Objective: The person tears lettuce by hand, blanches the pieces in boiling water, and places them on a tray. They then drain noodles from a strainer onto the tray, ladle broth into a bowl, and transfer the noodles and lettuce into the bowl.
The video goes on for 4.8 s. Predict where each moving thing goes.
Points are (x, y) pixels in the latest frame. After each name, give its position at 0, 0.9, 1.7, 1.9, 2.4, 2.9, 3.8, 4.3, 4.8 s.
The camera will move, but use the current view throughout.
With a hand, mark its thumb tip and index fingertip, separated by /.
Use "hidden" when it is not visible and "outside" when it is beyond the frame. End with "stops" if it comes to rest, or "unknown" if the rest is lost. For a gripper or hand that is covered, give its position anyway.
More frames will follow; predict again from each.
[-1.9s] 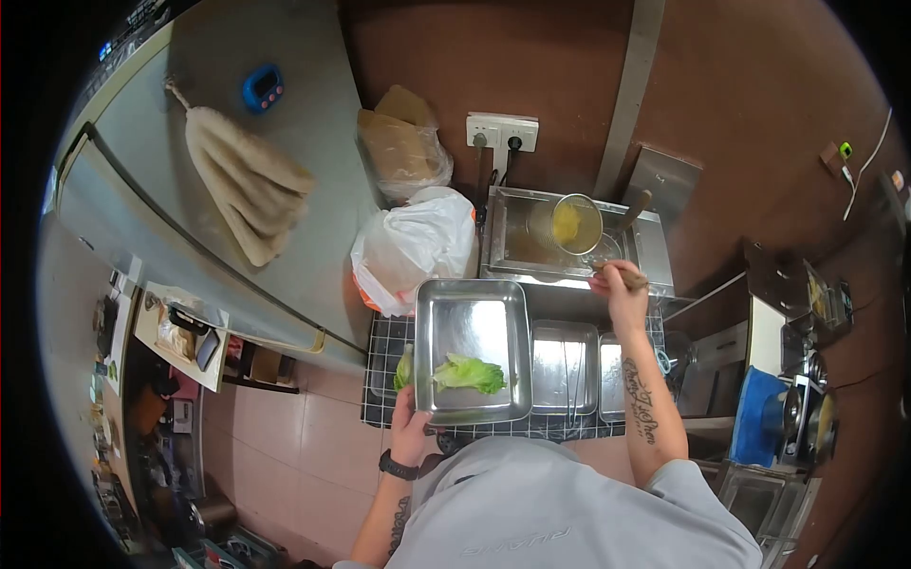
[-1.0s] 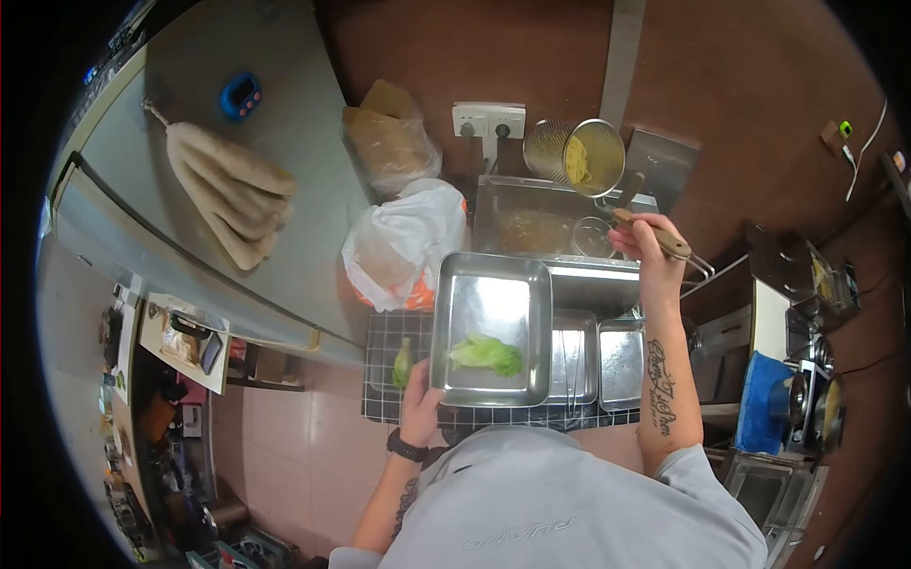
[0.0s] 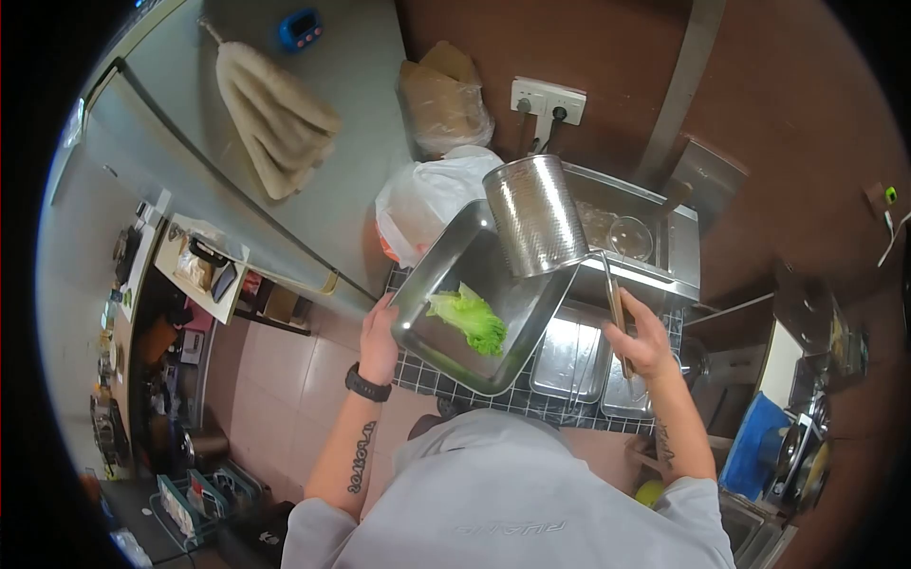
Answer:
rectangular steel tray: (481, 302) (490, 286) (434, 320) (421, 338) (401, 352) (383, 370) (245, 386) (173, 325) (147, 271)
metal noodle strainer with wooden handle: (535, 215) (541, 107) (563, 192) (562, 201) (545, 212) (545, 212) hidden hidden hidden
yellow noodles: (574, 226) (527, 252) (454, 284) (439, 304) (416, 319) (400, 336) (247, 360) (175, 317) (148, 267)
green lettuce leaf: (468, 319) (468, 304) (426, 345) (415, 365) (400, 378) (381, 394) (257, 402) (180, 334) (151, 276)
left hand: (385, 307)/(401, 302) (367, 297)/(374, 284) (349, 362)/(350, 346) (346, 385)/(343, 369) (333, 405)/(331, 395) (322, 424)/(317, 412) (223, 435)/(227, 426) (161, 357)/(164, 352) (138, 290)/(139, 289)
right hand: (612, 327)/(617, 311) (613, 271)/(614, 267) (596, 140)/(596, 136) (584, 155)/(580, 150) (486, 91)/(491, 78) (312, 61)/(326, 32) (245, 361)/(249, 362) (191, 340)/(194, 340) (151, 283)/(154, 283)

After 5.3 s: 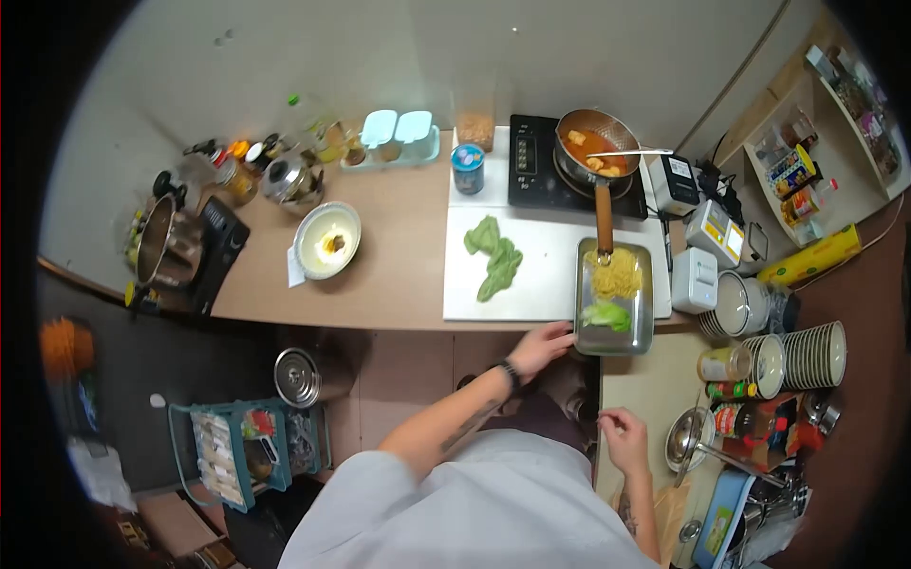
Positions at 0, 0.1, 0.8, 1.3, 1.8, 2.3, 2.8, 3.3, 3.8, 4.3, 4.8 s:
white bowl with patterned rim: (327, 239) (327, 239) (332, 241) (476, 205) (540, 179) stops
left hand: (567, 333)/(563, 319) (497, 311)/(497, 302) (337, 274)/(328, 265) (447, 239)/(441, 220) (515, 206)/(504, 186) (512, 207)/(503, 186) (518, 198)/(507, 180) stops
right hand: (608, 415)/(606, 412) (629, 357)/(630, 347) (649, 142)/(640, 144) (658, 161)/(651, 158) (663, 158)/(651, 161) (675, 151)/(661, 157) (661, 164)/(647, 168) (662, 174)/(654, 165) (660, 156)/(649, 159) (674, 149)/(662, 155) (661, 163)/(648, 164)

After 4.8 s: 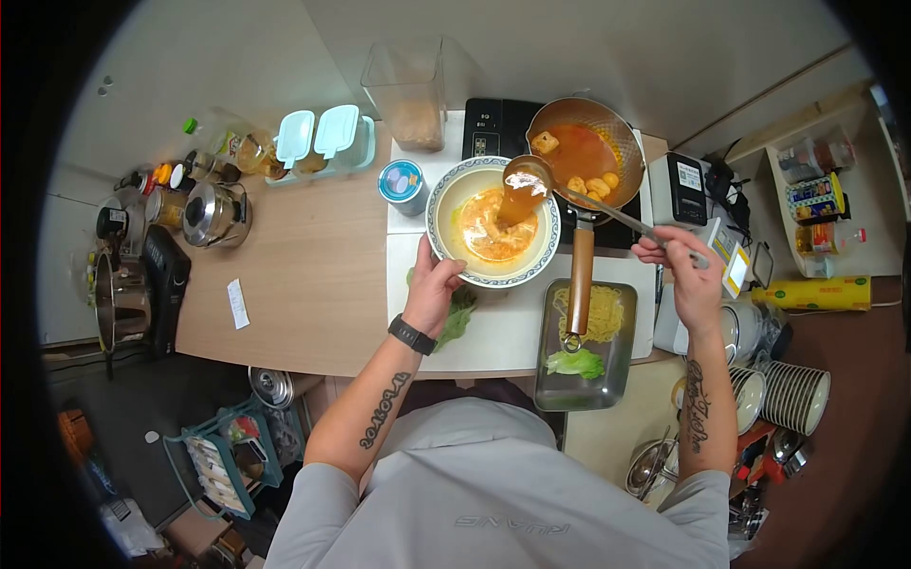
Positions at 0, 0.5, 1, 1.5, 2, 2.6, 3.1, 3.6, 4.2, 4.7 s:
steel ladle: (598, 208) (642, 166) (618, 191) (606, 202) (639, 173) (617, 193) (610, 203) (639, 172) (607, 196) (621, 204)
right hand: (676, 238)/(657, 230) (668, 214)/(661, 203) (685, 203)/(665, 203) (690, 226)/(668, 221) (673, 234)/(665, 219) (682, 204)/(664, 203) (694, 233)/(673, 226) (674, 229)/(667, 217) (673, 208)/(653, 208) (703, 231)/(683, 224)

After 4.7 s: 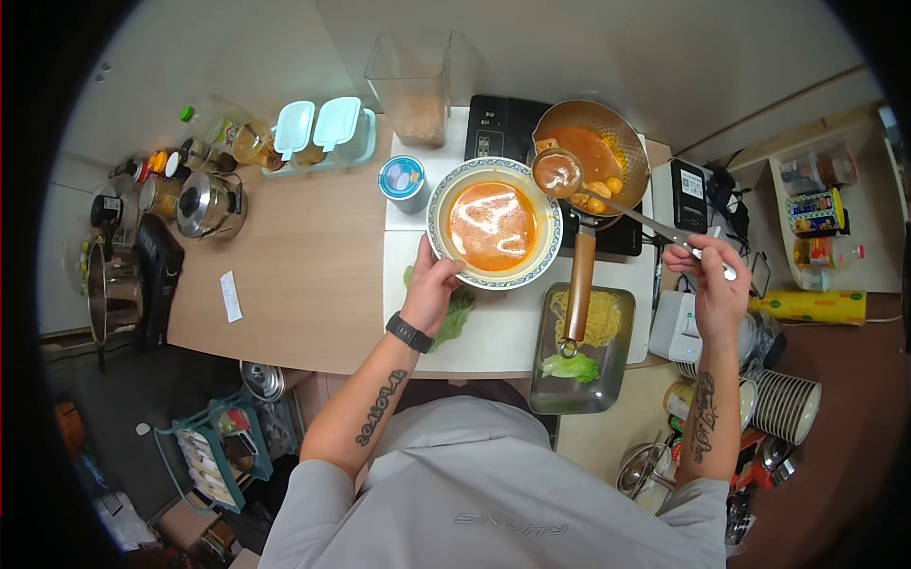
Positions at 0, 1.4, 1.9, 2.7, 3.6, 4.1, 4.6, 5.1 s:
white bowl with patterned rim: (494, 223) (494, 223) (491, 227) (379, 261) (314, 278) stops
steel ladle: (626, 212) (622, 212) (620, 204) (603, 198) (603, 198) (603, 198) (603, 198) hidden
metal tongs: hidden hidden hidden (628, 482) (628, 482) (633, 471) (442, 354) (381, 293)
left hand: (459, 261)/(450, 224) (457, 262)/(448, 223) (453, 268)/(444, 229) (349, 309)/(355, 286) (297, 313)/(302, 296) (266, 332)/(282, 318) (323, 417)/(326, 406) (316, 436)/(317, 430)
right hand: (708, 245)/(688, 237) (699, 255)/(679, 243) (679, 277)/(666, 259) (687, 432)/(691, 431) (622, 500)/(629, 500) (624, 481)/(635, 480) (427, 387)/(436, 364) (352, 316)/(356, 308)

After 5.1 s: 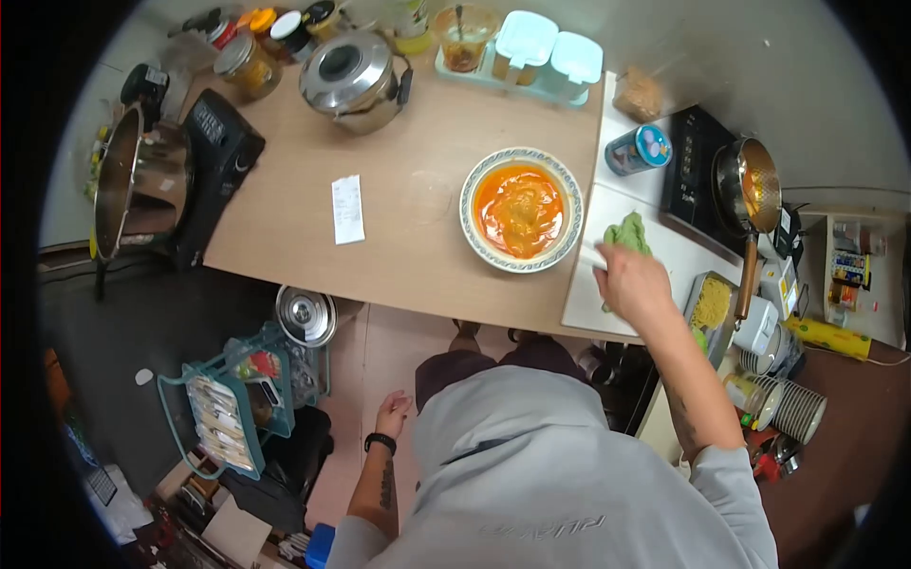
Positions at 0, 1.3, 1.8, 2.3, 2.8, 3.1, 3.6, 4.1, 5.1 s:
metal tongs: (572, 245) (584, 231) (588, 250) (580, 251) (586, 248) (576, 232) (569, 222) (579, 233) (579, 253)
left hand: (409, 397)/(403, 390) (392, 371)/(391, 362) (394, 373)/(392, 366) (395, 368)/(394, 363) (389, 359)/(390, 356) (404, 363)/(404, 358) (394, 369)/(394, 366) (396, 365)/(396, 363) (388, 372)/(386, 368)
right hand: (611, 266)/(611, 258) (603, 264)/(606, 249) (605, 277)/(609, 258) (600, 281)/(605, 259) (598, 276)/(602, 252) (593, 277)/(597, 253) (597, 272)/(601, 251) (594, 281)/(597, 259) (603, 286)/(607, 265)

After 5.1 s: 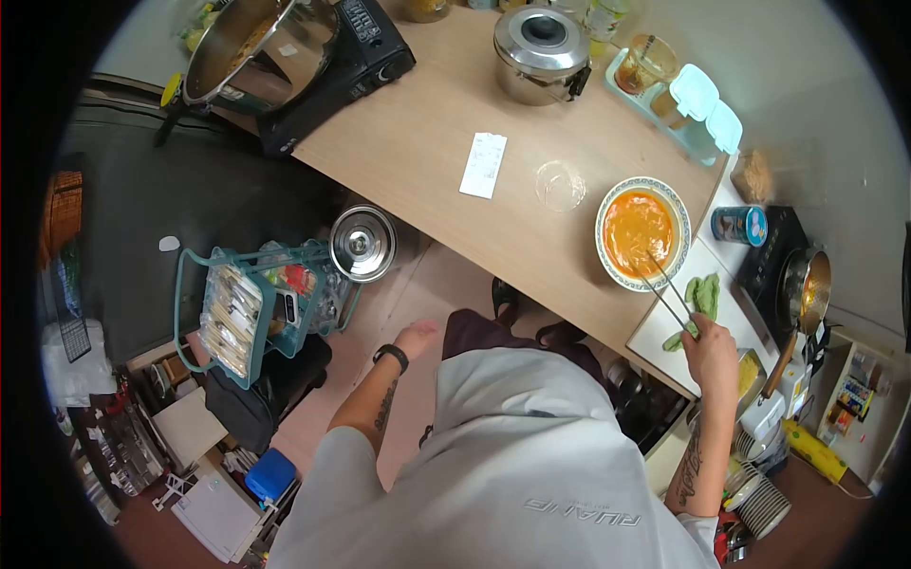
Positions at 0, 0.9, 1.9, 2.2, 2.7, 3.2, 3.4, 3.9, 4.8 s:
rectangular steel tray: (747, 377) (747, 377) (747, 377) (747, 377) (747, 377) (746, 421) (749, 415) (704, 342) (652, 256)
yellow noodles: (747, 373) (747, 373) (747, 373) (747, 373) (747, 373) (737, 395) (737, 381) (689, 286) (675, 220)
green lettuce leaf: hidden hidden hidden (718, 407) (718, 407) (705, 416) (698, 409) (636, 340) (591, 274)
metal tongs: (663, 290) (673, 292) (664, 284) (669, 279) (707, 336) (729, 447) (726, 437) (683, 310) (708, 249)
left hand: (439, 333)/(436, 328) (453, 327)/(448, 322) (456, 335)/(452, 330) (478, 328)/(474, 318) (677, 406)/(687, 390) (699, 393)/(703, 375) (680, 394)/(690, 366) (586, 332)/(600, 283) (527, 274)/(525, 221)
right hand: (689, 325)/(696, 309) (684, 328)/(691, 313) (685, 324)/(694, 307) (683, 319)/(690, 303) (703, 392)/(711, 373) (721, 483)/(723, 472) (723, 475)/(724, 464) (697, 369)/(689, 359) (744, 297)/(734, 291)

